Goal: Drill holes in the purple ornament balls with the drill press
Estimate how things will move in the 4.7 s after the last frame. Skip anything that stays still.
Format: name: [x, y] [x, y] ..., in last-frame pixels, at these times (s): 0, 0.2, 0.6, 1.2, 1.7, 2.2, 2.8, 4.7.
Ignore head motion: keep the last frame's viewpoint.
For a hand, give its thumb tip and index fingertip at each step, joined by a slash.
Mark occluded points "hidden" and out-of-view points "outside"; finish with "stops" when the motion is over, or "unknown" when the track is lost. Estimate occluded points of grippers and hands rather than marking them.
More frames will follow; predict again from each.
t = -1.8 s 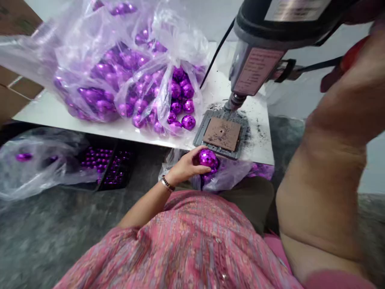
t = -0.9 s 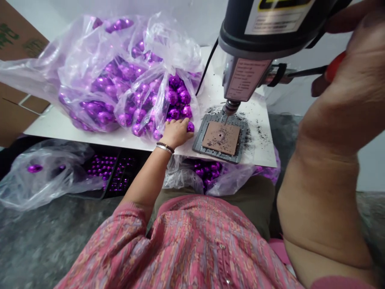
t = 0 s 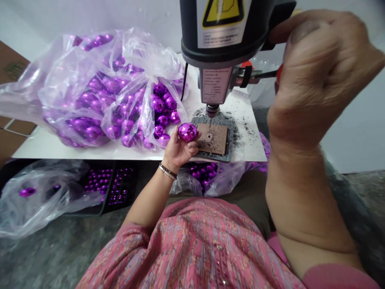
drill press lever with red knob: [282, 74] [283, 74] [281, 74] [279, 76] [282, 77] [272, 103] [257, 118] [298, 56]
shiny purple ornament ball: [188, 132] [188, 134] [197, 132] [203, 130] [209, 131] [212, 132] [212, 132] hidden
shiny purple ornament ball: [164, 140] [164, 140] [164, 140] [164, 140] [164, 140] [164, 140] [164, 140] [179, 135]
left hand: [178, 120]/[198, 129] [178, 123]/[198, 132] [203, 131]/[197, 126] [209, 137]/[204, 122] [212, 141]/[212, 123] [214, 141]/[212, 123] [214, 141]/[212, 123] [171, 127]/[180, 125]
right hand: [319, 22]/[261, 40] [325, 21]/[263, 39] [317, 20]/[262, 39] [321, 23]/[250, 48] [318, 23]/[262, 23] [274, 97]/[255, 64] [255, 119]/[244, 94] outside/[272, 32]

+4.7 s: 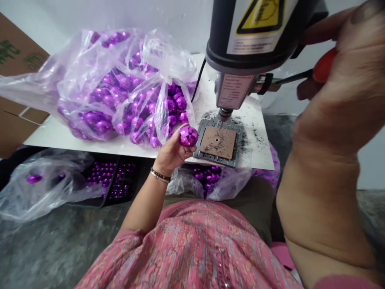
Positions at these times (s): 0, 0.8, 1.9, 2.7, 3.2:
drill press lever with red knob: [325, 67] [324, 65] [308, 97] [281, 120] [279, 124]
shiny purple ornament ball: [188, 136] [211, 133] [219, 135] stops
left hand: [181, 127]/[189, 126] [215, 138]/[212, 129] [220, 144]/[219, 128] stops

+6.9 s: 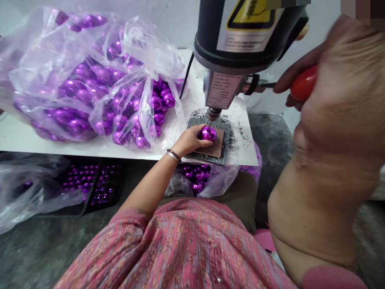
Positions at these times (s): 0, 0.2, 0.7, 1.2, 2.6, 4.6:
drill press lever with red knob: [305, 83] [278, 114] [265, 119] [260, 126] [303, 79] [296, 90]
clear plastic bag of purple balls: [96, 80] [96, 80] [96, 80] [96, 80] [91, 87] [99, 82]
left hand: [211, 143]/[210, 131] [209, 144]/[209, 130] [210, 143]/[209, 129] [211, 143]/[209, 130] [124, 130]/[109, 131] unknown
right hand: outside/[280, 91] [302, 86]/[273, 68] [276, 115]/[263, 89] [269, 125]/[253, 106] [339, 31]/[278, 41] [337, 42]/[274, 50]

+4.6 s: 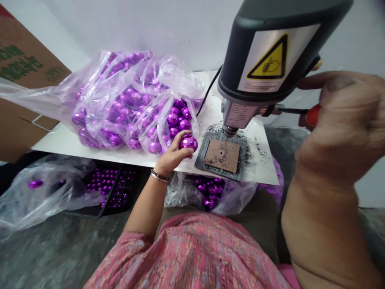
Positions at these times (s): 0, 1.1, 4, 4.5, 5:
drill press lever with red knob: [314, 116] [308, 107] [325, 87] [311, 137] [284, 140]
shiny purple ornament ball: hidden [214, 148] [223, 148] stops
right hand: [349, 81]/[289, 82] [358, 59]/[287, 87] [368, 37]/[322, 35] [294, 125]/[306, 80] [286, 140]/[289, 106]

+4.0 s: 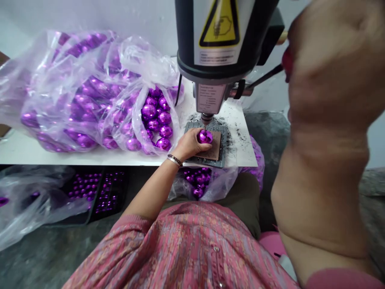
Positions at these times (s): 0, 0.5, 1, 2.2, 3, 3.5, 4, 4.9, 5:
drill press lever with red knob: [289, 62] [278, 117] [254, 123] [291, 76] [284, 86] [279, 87] [281, 77] [282, 83] [283, 82]
shiny purple ornament ball: [205, 137] [206, 138] [206, 138] [196, 166] hidden hidden hidden hidden hidden
shiny purple ornament ball: [164, 144] [164, 144] [164, 144] [164, 144] [166, 140] [186, 141] [196, 136] [204, 137] [204, 136]
left hand: [209, 146]/[206, 134] [209, 146]/[206, 135] [210, 145]/[206, 136] [200, 179]/[199, 155] [169, 146]/[164, 134] [189, 143]/[184, 129] [202, 138]/[200, 133] [206, 145]/[206, 130] [207, 145]/[206, 130]
right hand: outside/[285, 0] [262, 106]/[271, 55] [255, 123]/[256, 86] [336, 26]/[268, 48] [317, 34]/[257, 53] [316, 37]/[256, 65] [308, 7]/[284, 69] unknown

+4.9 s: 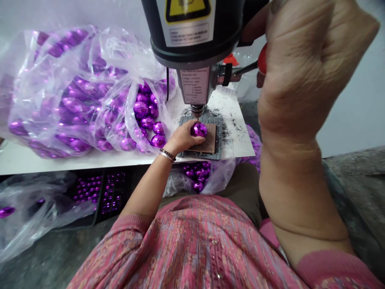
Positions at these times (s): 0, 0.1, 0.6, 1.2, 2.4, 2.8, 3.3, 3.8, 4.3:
drill press lever with red knob: [265, 59] [266, 58] [257, 87] [246, 107] [284, 42] [281, 51] [277, 58] [272, 58] [272, 44]
shiny purple ornament ball: [199, 130] [199, 130] [200, 131] [200, 131] [190, 157] hidden hidden hidden hidden
shiny purple ornament ball: [158, 141] [158, 141] [158, 141] [158, 141] [158, 141] [159, 141] [158, 139] [180, 138] [190, 130]
left hand: [202, 139]/[201, 123] [202, 139]/[200, 123] [203, 139]/[200, 124] [204, 139]/[201, 125] [195, 169]/[195, 145] [159, 138]/[159, 133] [164, 141]/[157, 130] [185, 140]/[181, 126] [197, 132]/[193, 125]

